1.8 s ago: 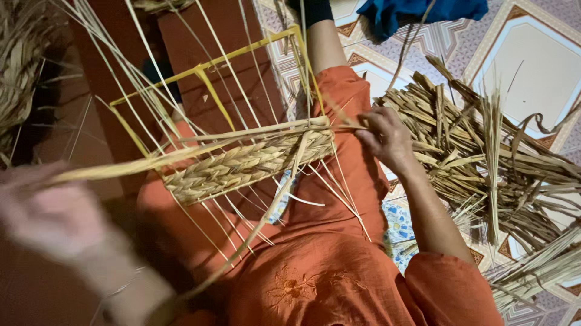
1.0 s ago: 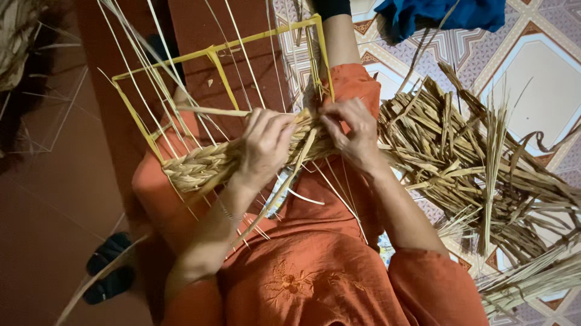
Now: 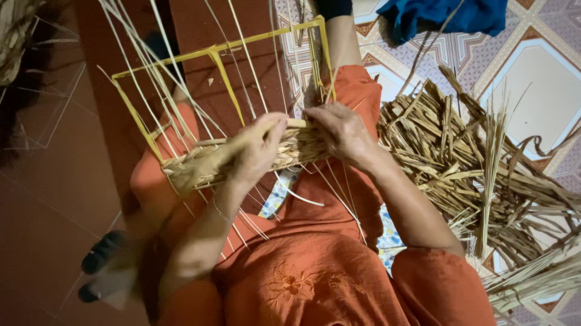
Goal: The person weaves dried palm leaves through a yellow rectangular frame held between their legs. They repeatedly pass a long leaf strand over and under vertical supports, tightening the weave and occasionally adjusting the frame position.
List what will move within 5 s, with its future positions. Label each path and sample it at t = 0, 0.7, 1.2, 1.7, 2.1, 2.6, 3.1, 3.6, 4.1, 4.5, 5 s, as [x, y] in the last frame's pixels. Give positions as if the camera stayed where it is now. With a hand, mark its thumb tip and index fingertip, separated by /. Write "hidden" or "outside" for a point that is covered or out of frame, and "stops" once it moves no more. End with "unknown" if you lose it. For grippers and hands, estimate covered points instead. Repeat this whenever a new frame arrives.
long dried palm leaf strand: [204, 163] [176, 96] [216, 150] [199, 151] [204, 126] [209, 136] [211, 116] [221, 154] [206, 167] [198, 170] [210, 161]
left hand: [284, 125]/[286, 119] [285, 129]/[296, 133] [275, 167]/[269, 147] [238, 140]/[243, 140] [271, 151]/[273, 149] [276, 128]/[275, 124] [282, 97]/[283, 76] [262, 157]/[279, 147] [243, 158]/[248, 146] [241, 151]/[240, 142] [238, 175]/[225, 161]
right hand: [315, 125]/[305, 108] [308, 113]/[309, 113] [298, 119]/[299, 112] [306, 146]/[291, 122] [298, 126]/[299, 119] [300, 133]/[296, 122] [298, 127]/[302, 121] [285, 122]/[285, 118] [284, 121]/[291, 120] [279, 128]/[278, 116] [293, 115]/[308, 86]

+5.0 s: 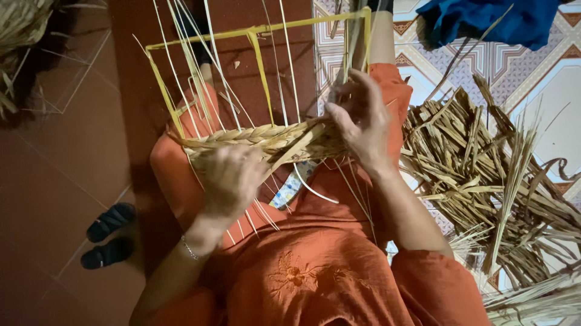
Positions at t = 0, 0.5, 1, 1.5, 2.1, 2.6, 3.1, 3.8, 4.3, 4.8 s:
yellow rectangular frame with woven leaves: [266, 93] [266, 97] [271, 98] [269, 95] [270, 95] [272, 100] [272, 98] [272, 94] [279, 85] [283, 91]
long dried palm leaf strand: [241, 145] [253, 130] [232, 87] [262, 127] [226, 133] [227, 139] [239, 123] [255, 176] [279, 159] [279, 159]
left hand: [266, 162]/[256, 147] [255, 127]/[247, 124] [301, 100]/[297, 104] [272, 143]/[261, 118] [256, 147]/[255, 148] [286, 120]/[285, 116] [242, 123]/[263, 125] [235, 138]/[231, 138] [207, 138]/[206, 136] [211, 141]/[211, 138]
right hand: [333, 109]/[353, 81] [310, 130]/[309, 117] [318, 122]/[319, 114] [308, 132]/[316, 127] [304, 118]/[291, 103] [302, 125]/[305, 119] [299, 116]/[303, 111] [294, 109]/[299, 110] [480, 118]/[480, 113] [495, 130]/[496, 136]

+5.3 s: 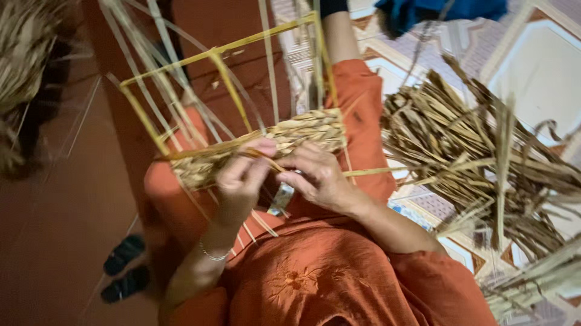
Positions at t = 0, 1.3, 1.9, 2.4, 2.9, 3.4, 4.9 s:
yellow rectangular frame with woven leaves: [238, 104] [224, 112] [227, 113] [228, 112] [237, 112] [227, 115] [232, 112]
long dried palm leaf strand: [277, 168] [186, 156] [182, 159] [180, 159] [178, 163] [169, 166] hidden
left hand: [259, 159]/[268, 154] [243, 139]/[236, 140] [214, 174]/[212, 165] [226, 176]/[223, 168] [224, 120]/[209, 95] [220, 127]/[214, 124] [166, 168]/[147, 168]
right hand: [280, 174]/[281, 165] [256, 138]/[255, 135] [241, 138]/[227, 125] [236, 136]/[238, 128] [250, 122]/[242, 116] [239, 130]/[231, 108] [228, 138]/[220, 131]

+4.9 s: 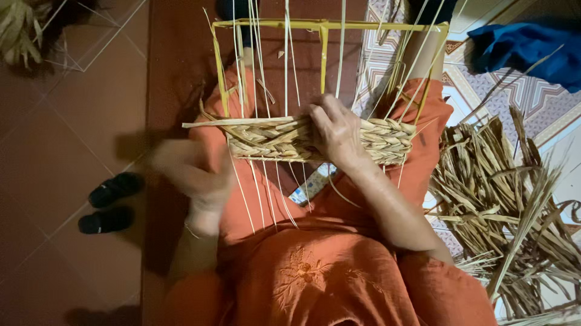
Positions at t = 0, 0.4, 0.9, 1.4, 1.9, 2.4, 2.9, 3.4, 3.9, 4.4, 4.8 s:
long dried palm leaf strand: hidden hidden hidden [219, 50] [254, 82] [250, 106] [249, 102] hidden hidden hidden hidden
left hand: [247, 125]/[230, 118] [263, 140]/[263, 136] [273, 139]/[270, 134] [295, 130]/[298, 120] [258, 87]/[272, 99] [286, 137]/[275, 116] [244, 122]/[236, 121] [284, 96]/[286, 76] [283, 136]/[285, 129] [247, 115]/[225, 110] [244, 122]/[237, 126]
right hand: [309, 116]/[308, 107] [322, 132]/[313, 109] [324, 118]/[316, 109] [313, 114]/[321, 113] [317, 114]/[318, 106] [307, 114]/[312, 115] [309, 132]/[300, 107] [308, 118]/[316, 117] [298, 109]/[297, 113] [427, 117]/[432, 107] [406, 115]/[410, 105]

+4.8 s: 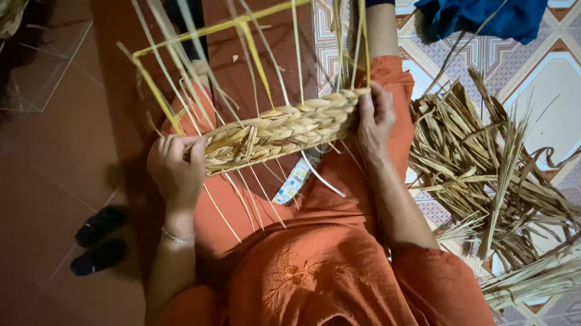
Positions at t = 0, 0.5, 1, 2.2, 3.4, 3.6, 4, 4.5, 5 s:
yellow rectangular frame with woven leaves: [265, 86] [264, 75] [267, 76] [259, 68] [308, 54] [285, 59] [285, 59] [266, 64] [262, 64]
long dried palm leaf strand: hidden hidden hidden hidden [389, 84] [337, 122] [328, 109] [250, 129] [105, 152]
left hand: [202, 137]/[195, 143] [203, 142]/[189, 134] [193, 153]/[160, 139] [204, 138]/[194, 140] [293, 133]/[293, 120] [331, 106]/[338, 94] [326, 112]/[330, 113] [193, 110]/[213, 114] [30, 155]/[38, 147]
right hand: [365, 94]/[367, 83] [364, 63]/[367, 48] [296, 100]/[295, 84] [420, 101]/[417, 97] [400, 125]/[401, 127] [354, 149]/[356, 147] [341, 99]/[334, 88] [336, 100]/[324, 91] [255, 103]/[248, 84]

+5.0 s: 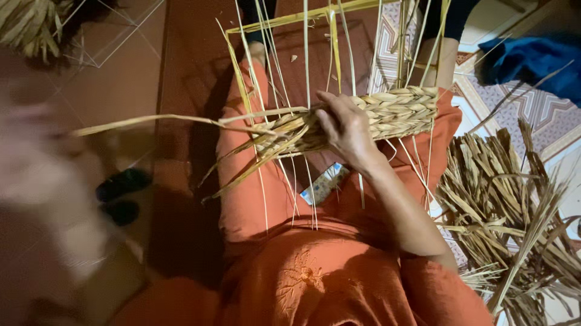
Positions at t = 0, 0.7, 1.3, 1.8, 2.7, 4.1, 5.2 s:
long dried palm leaf strand: [191, 119] [230, 134] [226, 125] [222, 117] [238, 114] [181, 172] [269, 126]
left hand: [146, 103]/[151, 98] [279, 155]/[279, 153] [235, 126]/[235, 121] [306, 117]/[302, 117] [250, 116]/[246, 111] [256, 133]/[249, 126] [253, 126]/[251, 120]
right hand: [320, 112]/[320, 94] [317, 115]/[324, 112] [319, 116]/[322, 115] [321, 126]/[324, 121] [303, 124]/[298, 114] [292, 109]/[298, 111] [290, 129]/[279, 114]

